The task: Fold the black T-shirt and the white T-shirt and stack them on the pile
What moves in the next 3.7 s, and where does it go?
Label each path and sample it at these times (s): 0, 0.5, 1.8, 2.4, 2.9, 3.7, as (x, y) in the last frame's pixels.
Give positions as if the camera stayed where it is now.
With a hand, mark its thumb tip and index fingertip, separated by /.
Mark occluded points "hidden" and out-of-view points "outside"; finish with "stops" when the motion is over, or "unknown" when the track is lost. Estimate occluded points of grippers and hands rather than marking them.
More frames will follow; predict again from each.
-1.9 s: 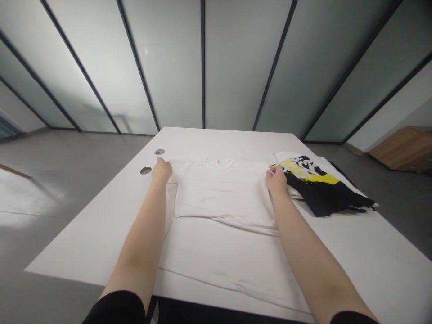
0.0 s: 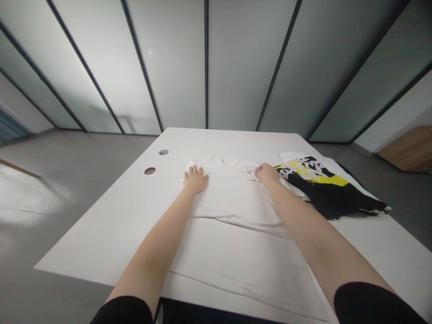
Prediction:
white T-shirt: (233, 221) (232, 221) (230, 221) (232, 229) (229, 216) (229, 213)
left hand: (207, 176)/(201, 170) (207, 176)/(202, 170) (201, 174)/(199, 170) (210, 183)/(202, 183) (206, 169)/(198, 163) (214, 164)/(211, 161)
right hand: (258, 168)/(259, 168) (249, 174)/(252, 172) (245, 172)/(245, 168) (246, 186)/(251, 183) (241, 169)/(244, 164) (242, 169)/(246, 164)

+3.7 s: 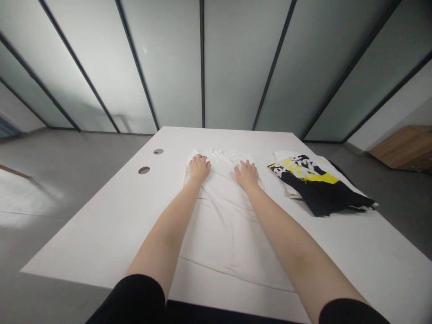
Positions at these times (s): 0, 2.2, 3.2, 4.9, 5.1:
white T-shirt: (223, 212) (208, 223) (222, 209) stops
left hand: (208, 163)/(206, 160) (202, 176)/(196, 175) (193, 195)/(190, 188) (175, 168)/(172, 167) (175, 164)/(170, 163)
right hand: (236, 168)/(240, 163) (214, 193)/(213, 180) (254, 186)/(247, 185) (265, 172)/(269, 169) (266, 164)/(270, 163)

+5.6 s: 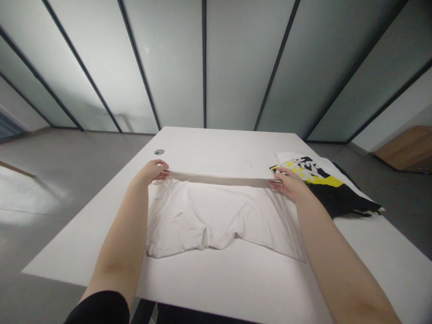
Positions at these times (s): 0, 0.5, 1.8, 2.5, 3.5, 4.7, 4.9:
white T-shirt: (223, 212) (222, 210) (222, 209) (220, 202) (220, 194) (222, 185) (222, 186)
left hand: (171, 167)/(167, 166) (168, 179)/(165, 178) (185, 178)/(181, 170) (207, 190)/(202, 181) (203, 202)/(195, 205) (167, 190)/(175, 185) (169, 187)/(173, 185)
right hand: (271, 175)/(275, 171) (272, 188)/(273, 185) (255, 182)/(262, 176) (230, 194)/(233, 182) (258, 208)/(254, 197) (279, 204)/(271, 199) (278, 200)/(274, 199)

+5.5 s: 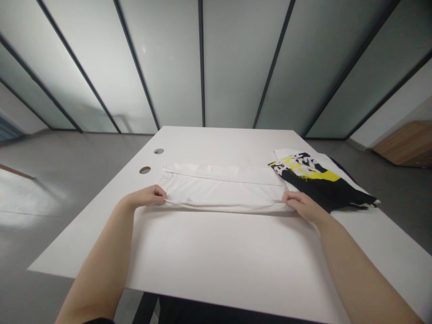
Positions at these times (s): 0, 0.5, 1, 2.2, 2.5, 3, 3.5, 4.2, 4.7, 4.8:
white T-shirt: (223, 189) (223, 194) (223, 194) (220, 192) (218, 193) (217, 201) (218, 199) (227, 203) (221, 203) (221, 203)
left hand: (162, 204)/(158, 207) (170, 185)/(167, 190) (169, 184)/(167, 186) (179, 182)/(176, 173) (178, 177)/(175, 169) (189, 184)/(185, 183) (191, 180)/(185, 172) (216, 176)/(205, 170) (225, 175)/(223, 164) (225, 173)/(222, 162)
right hand: (285, 202)/(287, 206) (282, 196)/(280, 198) (281, 197)/(281, 199) (250, 203)/(258, 187) (252, 195)/(254, 184) (245, 200)/(247, 196) (249, 200)/(252, 188) (244, 217)/(250, 208) (231, 216)/(228, 213) (230, 217)/(226, 213)

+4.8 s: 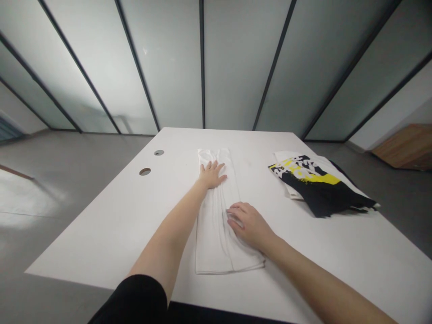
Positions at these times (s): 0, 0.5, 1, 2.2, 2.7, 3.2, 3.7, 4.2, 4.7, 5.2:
white T-shirt: (221, 205) (227, 241) (230, 240) (229, 241) (228, 230) (235, 227) (234, 229) (234, 206) (236, 208) (235, 187)
left hand: (225, 176)/(222, 164) (232, 201)/(226, 192) (200, 176)/(196, 173) (213, 170)/(214, 178) (213, 160)/(211, 163) (226, 178)/(222, 178) (229, 187)/(227, 176) (224, 176)/(220, 167) (224, 192)/(228, 182) (222, 177)/(218, 168)
right hand: (230, 220)/(226, 216) (236, 234)/(242, 243) (234, 182)/(229, 182) unknown

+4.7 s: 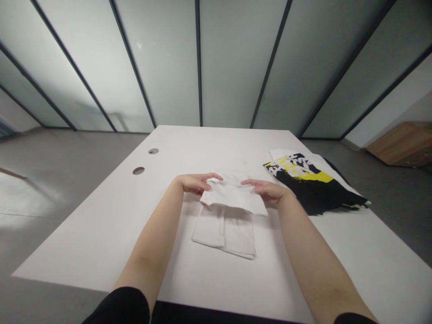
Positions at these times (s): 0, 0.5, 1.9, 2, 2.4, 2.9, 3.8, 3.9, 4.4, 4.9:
white T-shirt: (229, 207) (229, 185) (232, 194) (231, 195) (231, 195) (234, 199) (232, 218) (232, 217) (234, 217) (228, 203)
left hand: (216, 191)/(221, 180) (216, 175)/(212, 167) (221, 201)/(221, 197) (218, 193)/(216, 192) (219, 198)/(214, 183) (219, 212)/(219, 205) (224, 189)/(222, 178) (224, 186)/(219, 176) (218, 183)/(212, 175) (227, 196)/(227, 184)
right hand: (249, 191)/(240, 182) (239, 179)/(237, 168) (247, 192)/(245, 191) (248, 185)/(247, 185) (238, 192)/(244, 180) (248, 197)/(246, 186) (226, 186)/(224, 179) (226, 185)/(227, 178) (240, 185)/(243, 176) (227, 191)/(225, 185)

